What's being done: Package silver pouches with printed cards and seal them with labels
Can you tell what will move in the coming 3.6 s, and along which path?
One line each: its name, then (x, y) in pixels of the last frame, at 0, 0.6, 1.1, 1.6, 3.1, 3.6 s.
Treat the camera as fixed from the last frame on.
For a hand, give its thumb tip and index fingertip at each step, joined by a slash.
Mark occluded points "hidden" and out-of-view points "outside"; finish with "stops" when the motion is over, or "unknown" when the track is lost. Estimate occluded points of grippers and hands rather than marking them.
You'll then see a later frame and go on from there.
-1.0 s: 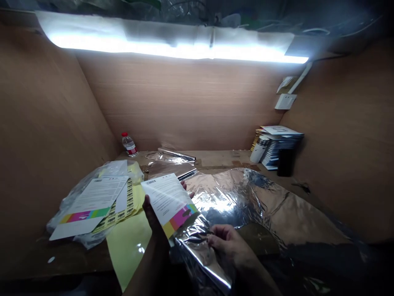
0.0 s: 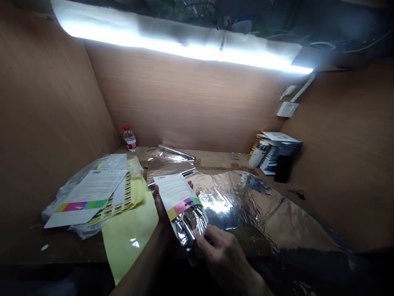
printed card sleeve with colorful stripe: (177, 197) (204, 220) (202, 229) (202, 224) (193, 212) (194, 211)
left hand: (163, 190)/(188, 186) (204, 225)/(206, 208) (193, 289)/(197, 257) (196, 250)/(192, 254) (152, 248)/(158, 238) (195, 256)/(202, 235)
right hand: (200, 245)/(187, 232) (192, 277)/(196, 258) (213, 270)/(205, 254) (210, 246)/(212, 245) (170, 222)/(169, 224) (204, 225)/(206, 228)

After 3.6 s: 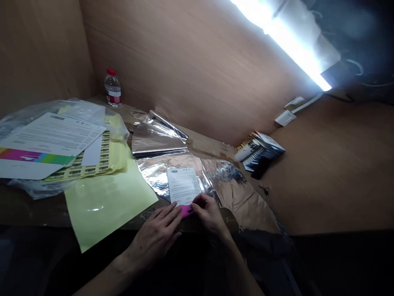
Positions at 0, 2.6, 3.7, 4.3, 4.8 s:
large silver foil pouch: (225, 187) (217, 184) (234, 203) (229, 194) (228, 212)
left hand: (177, 229)/(188, 212) (243, 279)/(236, 281) (303, 293)/(280, 288) outside (277, 196)/(272, 194)
right hand: (191, 204)/(191, 206) (260, 293)/(251, 292) outside (296, 279)/(285, 291) (282, 293)/outside

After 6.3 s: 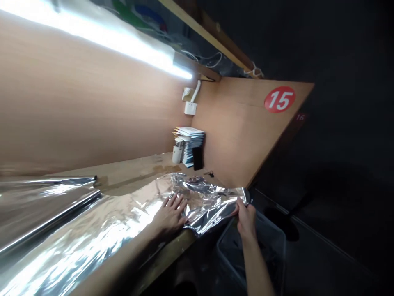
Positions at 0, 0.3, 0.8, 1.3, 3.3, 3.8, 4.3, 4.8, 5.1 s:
large silver foil pouch: (148, 214) (137, 220) (143, 217) (126, 231) outside (113, 244) (142, 234) (137, 238) (142, 219)
left hand: (187, 218)/(187, 202) (184, 220)/(187, 206) (116, 199)/(111, 188) (144, 226)/(138, 208) unknown
right hand: (236, 197)/(235, 203) (180, 170)/(180, 172) (112, 236)/(116, 225) (179, 193)/(186, 190) (115, 229)/(120, 208) (162, 215)/(159, 218) unknown

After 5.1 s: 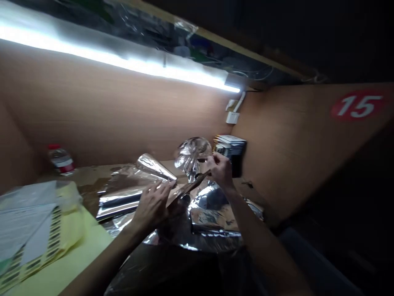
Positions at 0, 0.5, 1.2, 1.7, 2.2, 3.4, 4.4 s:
large silver foil pouch: (194, 206) (203, 216) (199, 217) (220, 220) (227, 243) (228, 221) (219, 219)
left hand: (169, 202)/(176, 184) (177, 228)/(181, 225) (171, 210)/(168, 199) (213, 220)/(216, 208) (204, 260)/(223, 238) (208, 250)/(215, 234) (217, 212)/(217, 200)
right hand: (209, 160)/(208, 167) (244, 222)/(248, 219) (222, 198)/(227, 185) (217, 251)/(212, 250) (242, 275)/(227, 276) (241, 245)/(231, 241) (229, 214)/(231, 200)

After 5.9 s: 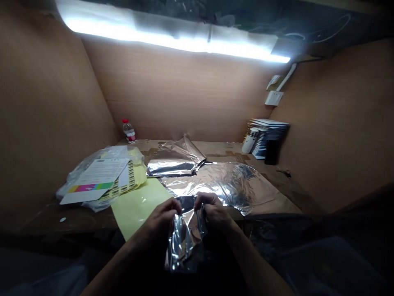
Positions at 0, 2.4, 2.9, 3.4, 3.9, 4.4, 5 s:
large silver foil pouch: (187, 234) (199, 222) (195, 221) (184, 214) (174, 208) hidden hidden
printed card sleeve with colorful stripe: (97, 179) (157, 193) (160, 195) (157, 190) (165, 184) (194, 203) (193, 202)
left hand: (180, 217)/(181, 215) (147, 206)/(168, 183) (155, 212)/(169, 187) (145, 196)/(165, 175) (155, 185)/(176, 175) (191, 233)/(194, 205) (186, 219)/(180, 228)
right hand: (200, 208)/(195, 207) (194, 202)/(189, 205) (194, 202)/(190, 205) unknown

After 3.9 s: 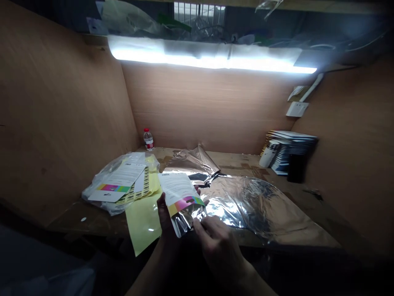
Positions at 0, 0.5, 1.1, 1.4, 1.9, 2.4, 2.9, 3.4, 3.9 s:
printed card sleeve with colorful stripe: (180, 194) (208, 219) (208, 217) (208, 217) (206, 213) (203, 209) (207, 208) (207, 208) (205, 212)
left hand: (170, 194)/(192, 185) (204, 255)/(209, 222) (199, 236)/(192, 245) (200, 232)/(194, 241) (196, 226)/(199, 222) (197, 236)/(204, 228) (179, 250)/(175, 225) (174, 248)/(176, 225) (176, 245)/(181, 219)
right hand: (201, 231)/(190, 224) (208, 274)/(205, 252) (220, 238)/(222, 243) (219, 238)/(221, 244) (217, 239)/(215, 229) (205, 215)/(196, 212) (181, 215)/(176, 218) (180, 215)/(179, 217) (218, 217)/(218, 222)

